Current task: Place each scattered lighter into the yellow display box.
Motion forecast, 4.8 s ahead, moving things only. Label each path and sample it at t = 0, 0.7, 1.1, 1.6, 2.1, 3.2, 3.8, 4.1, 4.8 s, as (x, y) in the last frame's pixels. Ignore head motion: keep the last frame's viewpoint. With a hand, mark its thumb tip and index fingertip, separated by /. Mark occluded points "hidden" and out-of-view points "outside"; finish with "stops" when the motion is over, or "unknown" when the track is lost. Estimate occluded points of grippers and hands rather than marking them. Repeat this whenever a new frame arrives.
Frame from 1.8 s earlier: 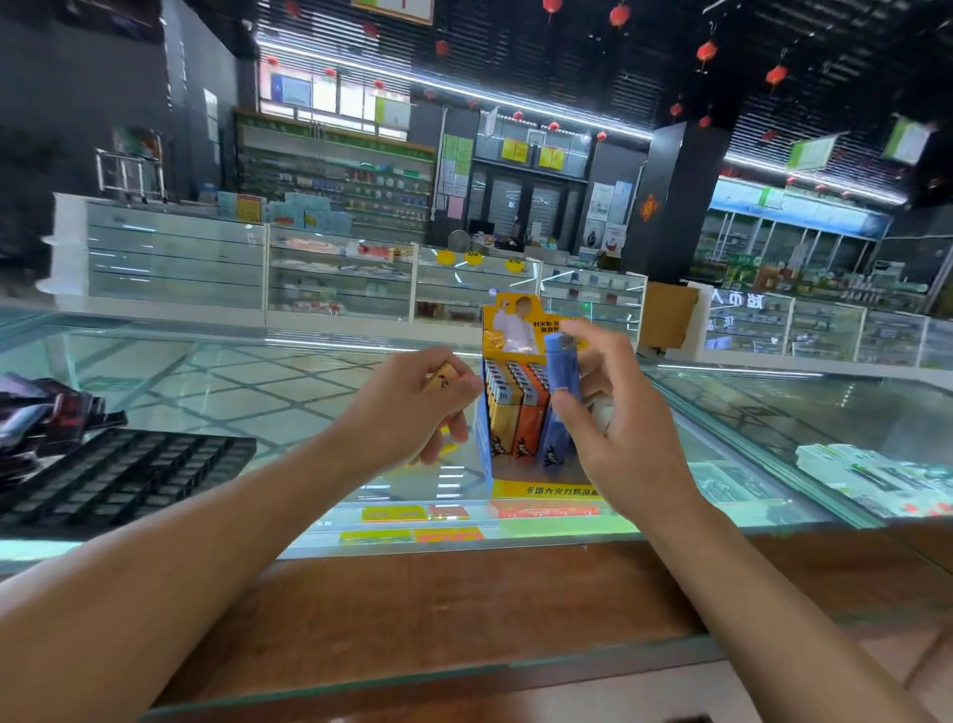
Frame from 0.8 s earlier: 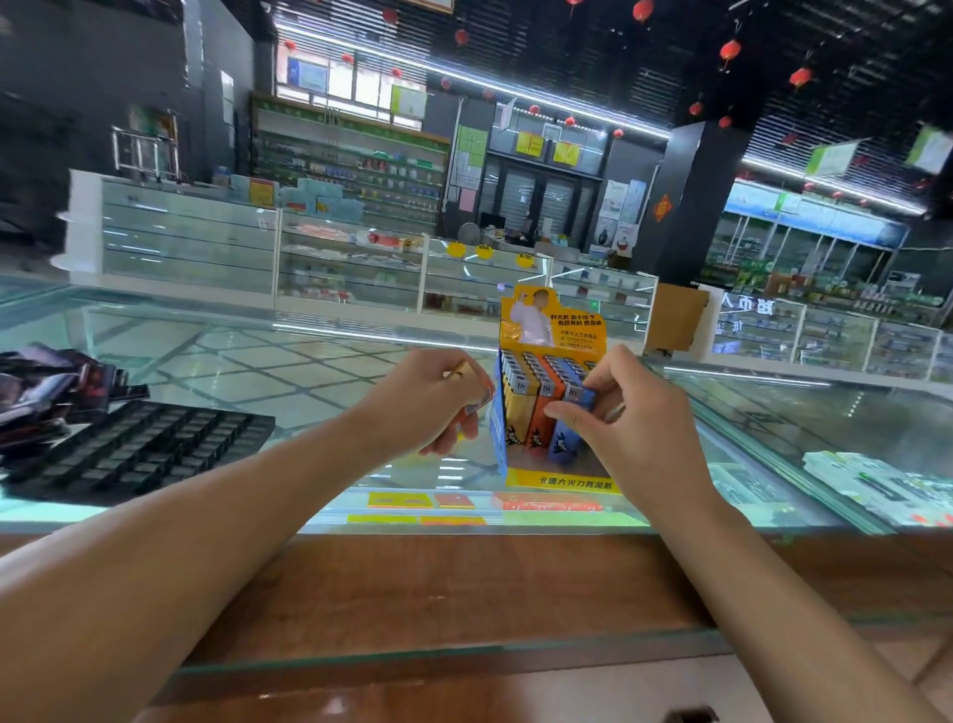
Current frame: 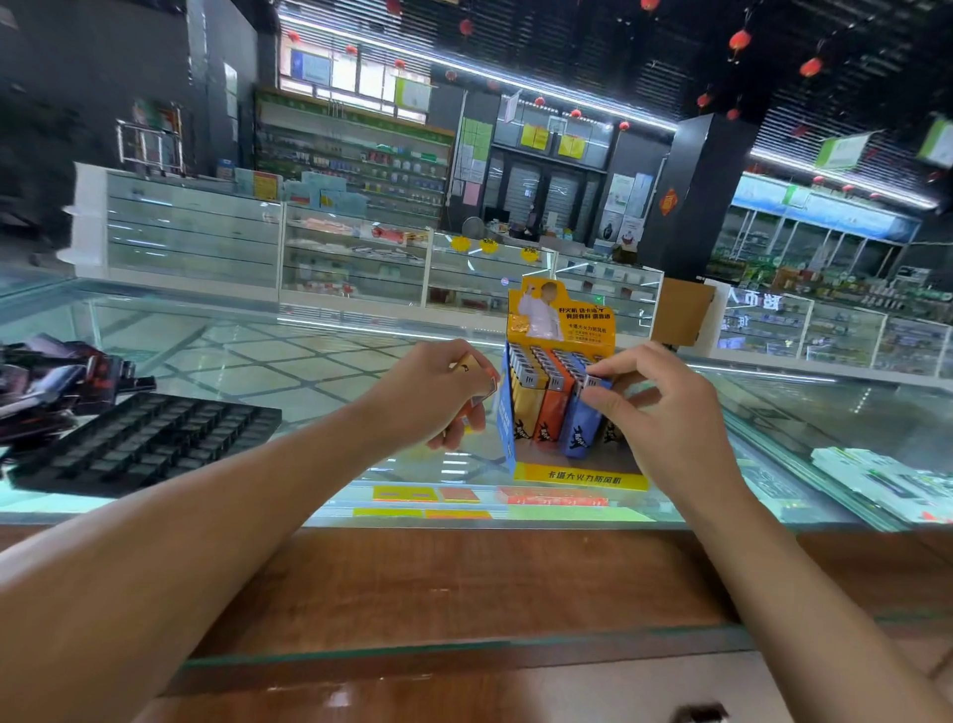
orange lighter: (467, 425) (499, 400) (522, 376) (579, 386) (555, 414) (566, 421) stops
tan lighter: (471, 388) (482, 361) (463, 336) (456, 374) (481, 382) (677, 369) (574, 393) (587, 393) (535, 417)
left hand: (483, 379)/(491, 388) (506, 373)/(501, 390) (500, 354)/(501, 359) (466, 349)/(490, 379) (480, 351)/(488, 370) (490, 437)/(468, 385) (475, 429)/(438, 412) (470, 433)/(433, 404) (459, 435)/(431, 408)
right hand: (586, 392)/(590, 379) (593, 368)/(590, 375) (524, 429)/(549, 375) (606, 358)/(600, 346) (569, 380)/(576, 359) (713, 343)/(685, 316) (588, 369)/(568, 352) (606, 363)/(582, 346) (554, 400)/(525, 364)

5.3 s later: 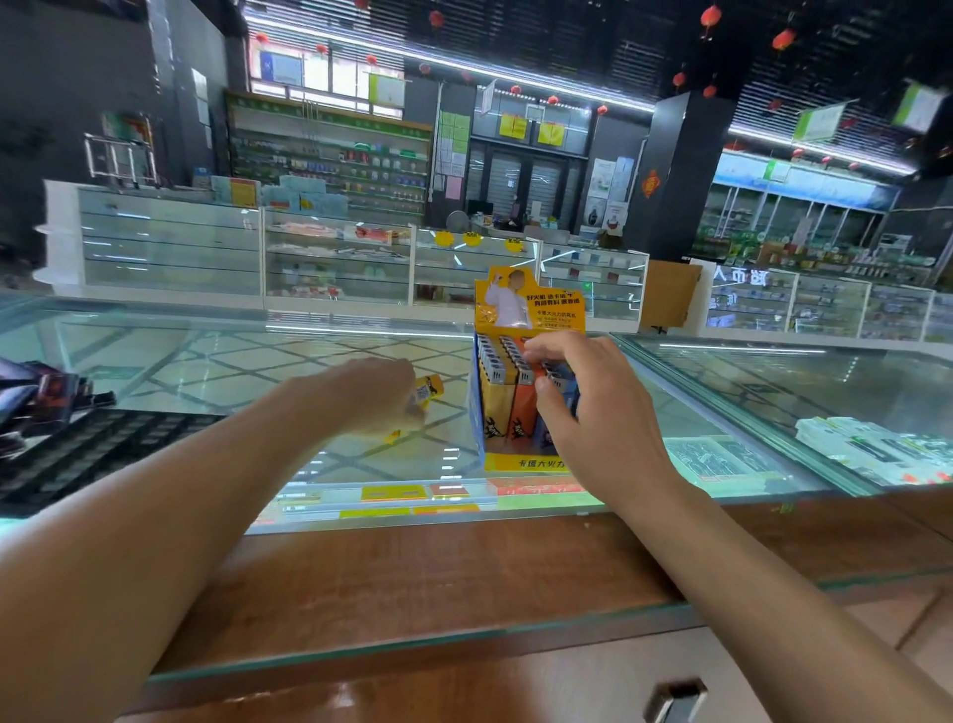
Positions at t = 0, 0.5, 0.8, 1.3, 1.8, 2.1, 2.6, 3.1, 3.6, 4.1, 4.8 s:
yellow lighter: (426, 389) (479, 359) (489, 364) (510, 363) (610, 341) (597, 340) (581, 389) (583, 393) (586, 397) hidden hidden
yellow lighter: hidden (486, 382) (485, 390) (486, 389) (457, 369) (457, 369) (455, 365) (497, 362) (629, 336) (584, 393) hidden
yellow lighter: hidden hidden hidden hidden (468, 324) (453, 331) (452, 324) (465, 315) (455, 351) (447, 383) (477, 361)
yellow lighter: hidden hidden hidden (459, 361) (430, 324) (429, 335) (431, 336) (443, 321) hidden hidden (448, 320)
left hand: (421, 413)/(398, 401) (494, 404)/(474, 396) (498, 411)/(475, 403) (494, 403)/(486, 396) (475, 336)/(473, 335) (465, 339)/(464, 344) (475, 326)/(472, 327) (499, 324)/(468, 334) (476, 326)/(479, 349) (473, 340)/(466, 357) (482, 322)/(469, 332)
right hand: (544, 378)/(529, 348) (514, 365)/(511, 326) (517, 370)/(513, 341) (525, 376)/(539, 359) (606, 350)/(624, 299) (595, 343)/(617, 311) (576, 373)/(569, 354) (502, 394)/(519, 354) (660, 315)/(654, 302) (581, 369)/(572, 347) (530, 378)/(536, 367)

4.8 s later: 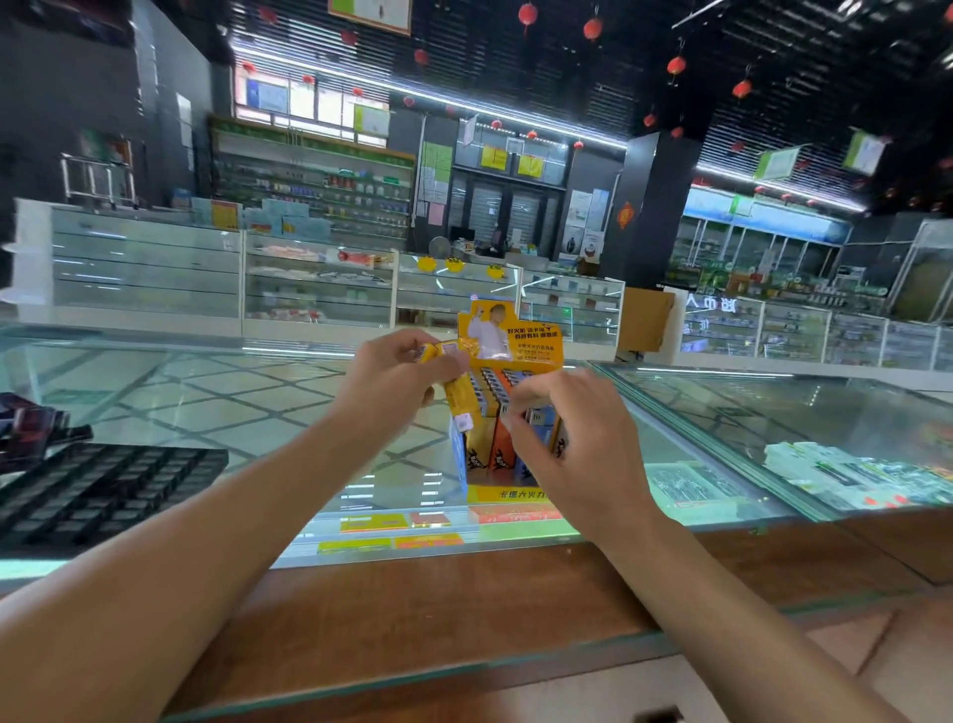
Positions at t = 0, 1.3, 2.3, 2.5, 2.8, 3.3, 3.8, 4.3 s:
yellow lighter: (460, 395) (562, 425) hidden hidden hidden hidden hidden hidden
yellow lighter: (432, 355) (433, 418) (466, 378) (478, 397) (515, 379) (564, 423) (560, 434) (565, 431)
left hand: (465, 357)/(453, 367) (446, 370)/(447, 380) (464, 348)/(441, 354) (478, 361)/(450, 365) (471, 348)/(450, 385) (507, 461)/(475, 424) (507, 483)/(480, 429) (511, 486)/(472, 454)
right hand: (511, 412)/(516, 401) (562, 398)/(549, 377) (565, 389)/(556, 353) (515, 410)/(508, 384) (558, 381)/(549, 372) (564, 403)/(557, 387) (567, 418)/(553, 385) (544, 478)/(561, 439)

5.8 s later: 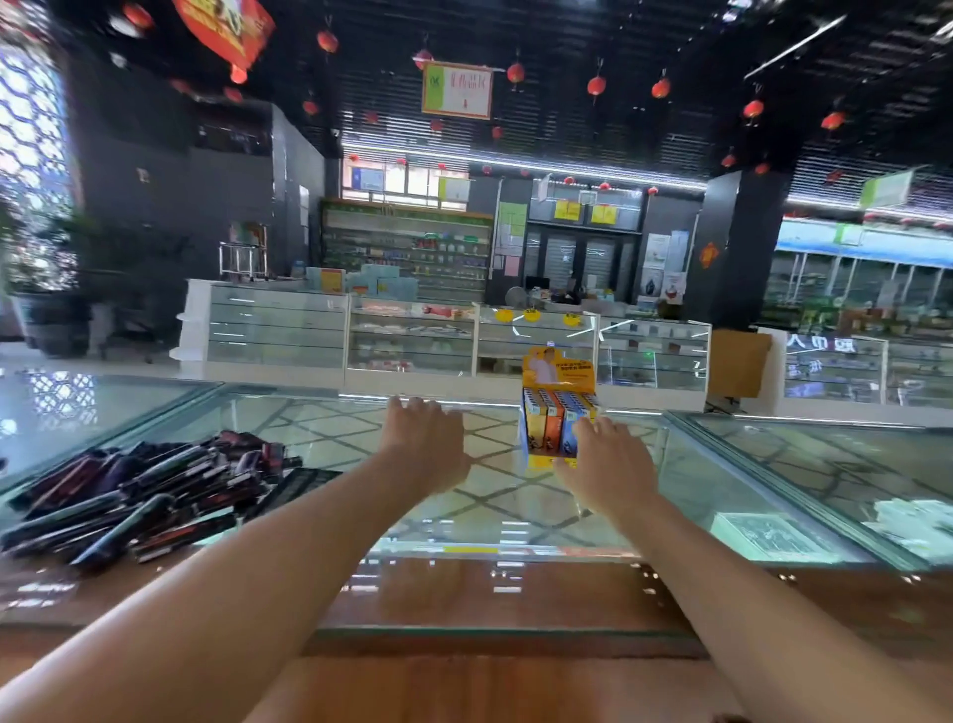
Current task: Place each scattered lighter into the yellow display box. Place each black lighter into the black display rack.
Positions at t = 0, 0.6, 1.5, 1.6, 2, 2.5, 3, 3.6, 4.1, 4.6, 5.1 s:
pile of black lighters: (156, 492) (156, 492) (156, 492) (156, 492) (156, 492) (161, 478) (198, 469) (219, 456) (224, 460) (244, 454) (246, 453)
black display rack: (298, 489) (298, 489) (298, 489) (298, 489) (345, 495) (347, 498) (354, 503) (380, 496) stops
left hand: (464, 448)/(446, 421) (209, 461)/(192, 417) (230, 420)/(198, 409) (247, 418)/(217, 405) (264, 423)/(254, 404) (187, 533)/(118, 448) (235, 506)/(186, 444) (251, 454)/(206, 416) (174, 457)/(116, 437) (236, 445)/(187, 434) (310, 423)/(299, 389)
right hand: (557, 454)/(579, 433) (373, 487)/(399, 463) (281, 444)/(312, 434) (287, 455)/(320, 435) (311, 469)/(322, 469) (310, 470)/(321, 469) (321, 471)/(328, 468) (344, 466)/(351, 464) (344, 464)/(351, 454) (352, 459)/(367, 447) (365, 476)/(378, 460)

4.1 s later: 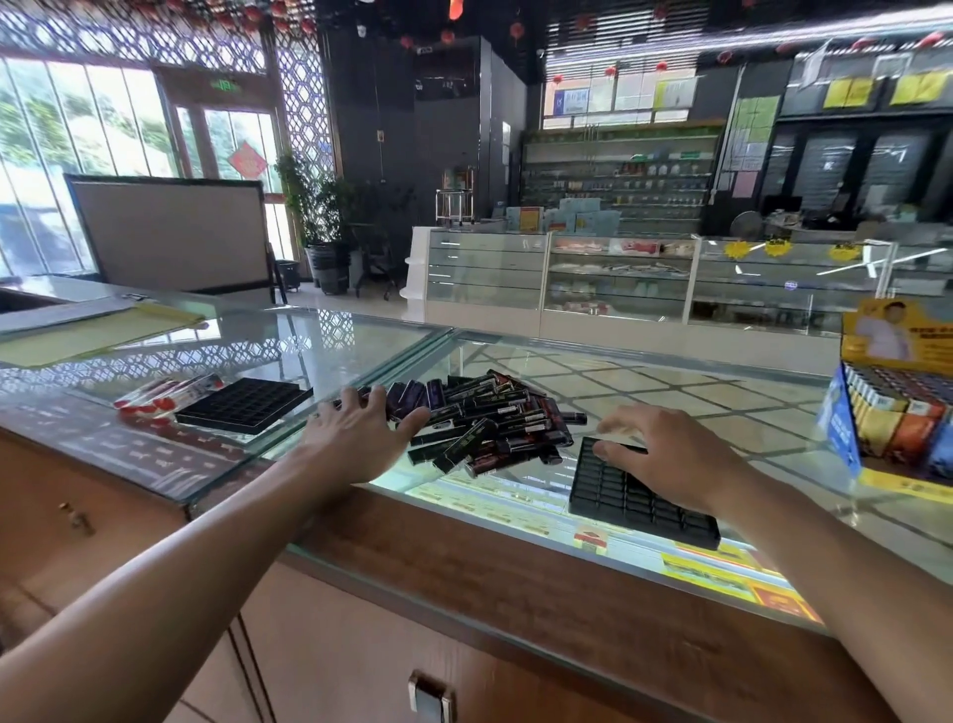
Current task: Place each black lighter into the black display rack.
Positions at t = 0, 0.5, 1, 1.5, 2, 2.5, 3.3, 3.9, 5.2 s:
pile of black lighters: (469, 419) (488, 417) (503, 427) stops
black display rack: (643, 492) (642, 493) (643, 489) (648, 486) (687, 500) stops
black lighter with gold print: hidden hidden hidden hidden (573, 400) (626, 408) (621, 416) (620, 425) (625, 423)
black lighter with gold print: hidden hidden hidden hidden hidden hidden (589, 377) (592, 360) (658, 372)
black lighter with gold print: hidden hidden hidden hidden hidden hidden hidden (583, 344) (580, 324)
black lighter with gold print: hidden hidden hidden hidden hidden hidden (570, 376) (562, 343) (546, 331)
left hand: (428, 411)/(380, 382) (480, 404)/(433, 384) (561, 393)/(542, 349) (570, 443)/(542, 398) (579, 416)/(550, 403) (641, 426)/(623, 414) (604, 376)/(590, 386) (584, 361)/(586, 348) (583, 336)/(581, 342)
right hand: (594, 443)/(597, 429) (604, 439)/(614, 423) (619, 462)/(629, 441) (635, 463)/(638, 439) (663, 472)/(657, 450) (644, 406)/(642, 391) (624, 441)/(628, 428) (629, 411)/(631, 411) (651, 390)/(654, 367)

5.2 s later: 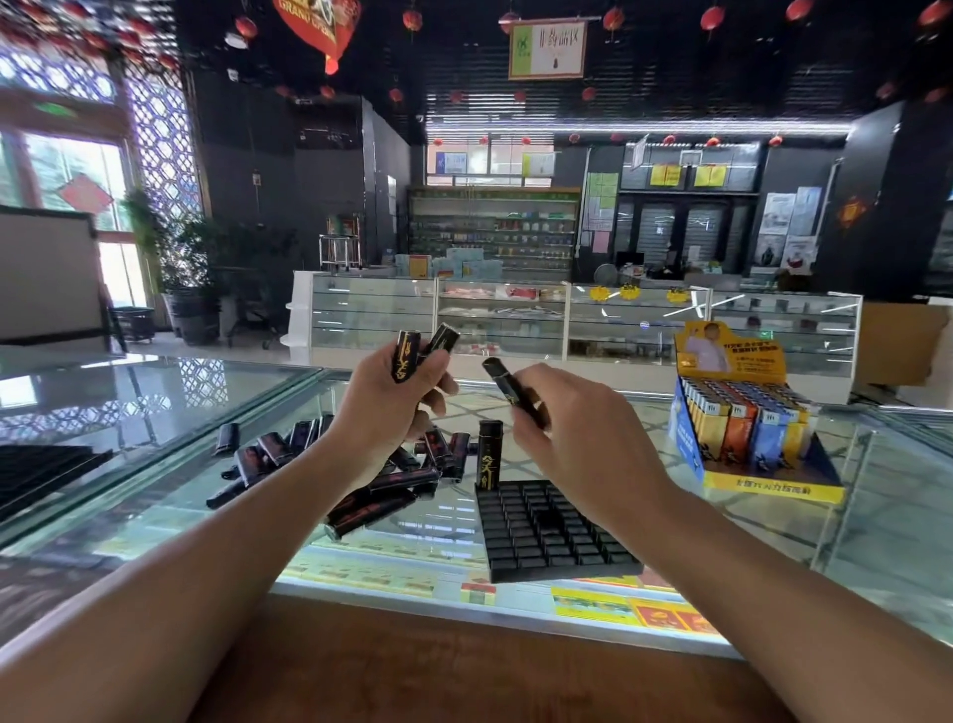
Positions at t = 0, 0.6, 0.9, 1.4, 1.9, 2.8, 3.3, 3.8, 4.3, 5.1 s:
black lighter with gold print: (515, 392) (494, 458) stops
black lighter with gold print: (438, 349) (450, 376) (453, 377) (517, 389) (523, 388) (515, 451) stops
black lighter with gold print: hidden hidden (434, 379) (467, 378) (449, 388) (421, 403) (471, 390) (493, 389) (502, 441) hidden
black lighter with gold print: (404, 358) (416, 376) (417, 377) (451, 383) (427, 364) (400, 360) (411, 360) (428, 369) (439, 406) (476, 396)
left hand: (442, 361)/(442, 368) (449, 385)/(446, 390) (448, 382)/(445, 388) (494, 400)/(493, 385) (466, 369)/(461, 378) (426, 347)/(441, 387) (446, 369)/(450, 381) (466, 382)/(467, 397) (442, 389)/(453, 394) (458, 384)/(458, 369)
right hand: (511, 412)/(513, 388) (490, 448)/(498, 426) (489, 445)/(490, 426) (526, 392)/(524, 376) (534, 399)/(538, 377) (513, 463)/(522, 455) (508, 464)/(521, 455) (518, 411)/(512, 375) (505, 415)/(508, 407) (486, 430)/(493, 374)

